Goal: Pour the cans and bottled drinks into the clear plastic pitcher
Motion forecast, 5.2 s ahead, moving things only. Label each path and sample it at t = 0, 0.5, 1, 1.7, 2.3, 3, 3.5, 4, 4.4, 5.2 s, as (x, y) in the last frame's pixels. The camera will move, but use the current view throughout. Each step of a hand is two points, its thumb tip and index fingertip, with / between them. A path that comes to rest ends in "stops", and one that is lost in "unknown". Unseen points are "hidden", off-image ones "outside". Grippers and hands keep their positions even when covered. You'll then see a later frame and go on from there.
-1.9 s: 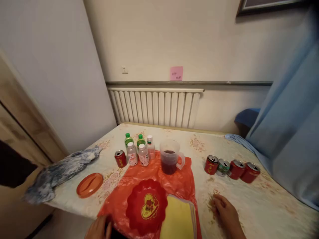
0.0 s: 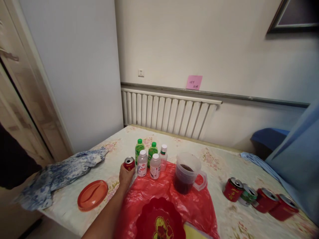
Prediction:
red drink can: (129, 165) (129, 169) (147, 205) outside outside outside outside outside outside outside
clear plastic pitcher: (186, 173) (186, 173) (186, 173) (186, 173) (186, 173) (186, 173) (186, 173) (186, 173) (190, 168) (219, 223)
left hand: (134, 167)/(128, 163) (133, 171)/(126, 166) (152, 208)/(140, 194) outside/(167, 222) outside outside outside/(171, 230) outside/(155, 228) outside/(146, 229) outside/(157, 223)

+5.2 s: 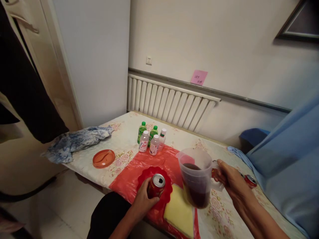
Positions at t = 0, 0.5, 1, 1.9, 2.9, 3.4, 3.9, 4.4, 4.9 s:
clear plastic pitcher: (196, 178) (194, 188) (193, 192) (189, 190) stops
right hand: (216, 159)/(223, 177) (210, 168)/(219, 185) (204, 170)/(217, 186) (195, 170)/(209, 181) (191, 170)/(206, 179) stops

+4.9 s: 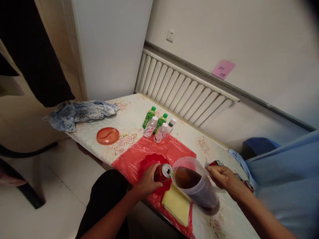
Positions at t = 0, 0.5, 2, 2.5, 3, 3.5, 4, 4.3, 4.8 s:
clear plastic pitcher: (195, 185) (195, 184) (193, 183) (193, 184) (193, 184) (194, 184) (196, 180) (199, 167) (192, 148)
right hand: (205, 166)/(218, 178) (203, 166)/(217, 177) (201, 166)/(215, 177) (201, 167)/(215, 178) (201, 166)/(215, 177) (207, 167)/(218, 180) (216, 165)/(222, 182) (223, 157)/(226, 173) (212, 148)/(210, 157)

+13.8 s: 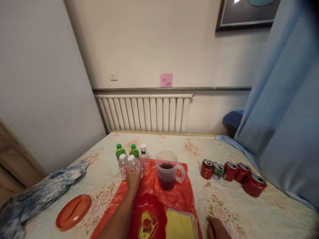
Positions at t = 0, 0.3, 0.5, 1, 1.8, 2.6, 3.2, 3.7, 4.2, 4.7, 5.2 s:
clear bottle with white and pink label: (136, 168) (138, 175) (142, 198) outside outside outside outside outside outside outside outside
white bottle cap: (131, 159) (130, 163) (132, 173) (161, 206) outside outside outside outside (194, 208) (186, 202) (181, 201)
left hand: (140, 166)/(134, 166) (140, 176)/(133, 173) (140, 194)/(136, 189) outside/(158, 225) outside outside outside outside outside outside/(142, 222) outside/(140, 224)

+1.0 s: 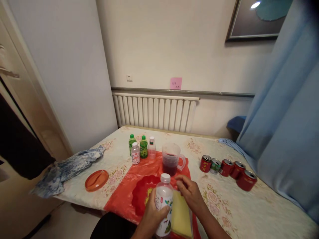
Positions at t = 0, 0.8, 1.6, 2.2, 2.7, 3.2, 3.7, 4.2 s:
clear bottle with white and pink label: (163, 206) (172, 220) (170, 221) (170, 222) (170, 223) (160, 218) (153, 203) (151, 203)
white bottle cap: (165, 178) (180, 198) (177, 197) (179, 199) (180, 199) (190, 180) (184, 182) (180, 183)
left hand: (167, 207)/(162, 190) (175, 238)/(178, 210) outside/(172, 211) outside/(173, 213) outside/(173, 212) (161, 227)/(161, 197) (156, 210)/(150, 187) (154, 207)/(149, 188)
right hand: (177, 180)/(174, 181) (175, 194)/(180, 204) (173, 196)/(176, 202) (176, 208)/(170, 193) (177, 205)/(173, 199) (190, 181)/(188, 175) (182, 182)/(184, 180) (181, 185)/(178, 179)

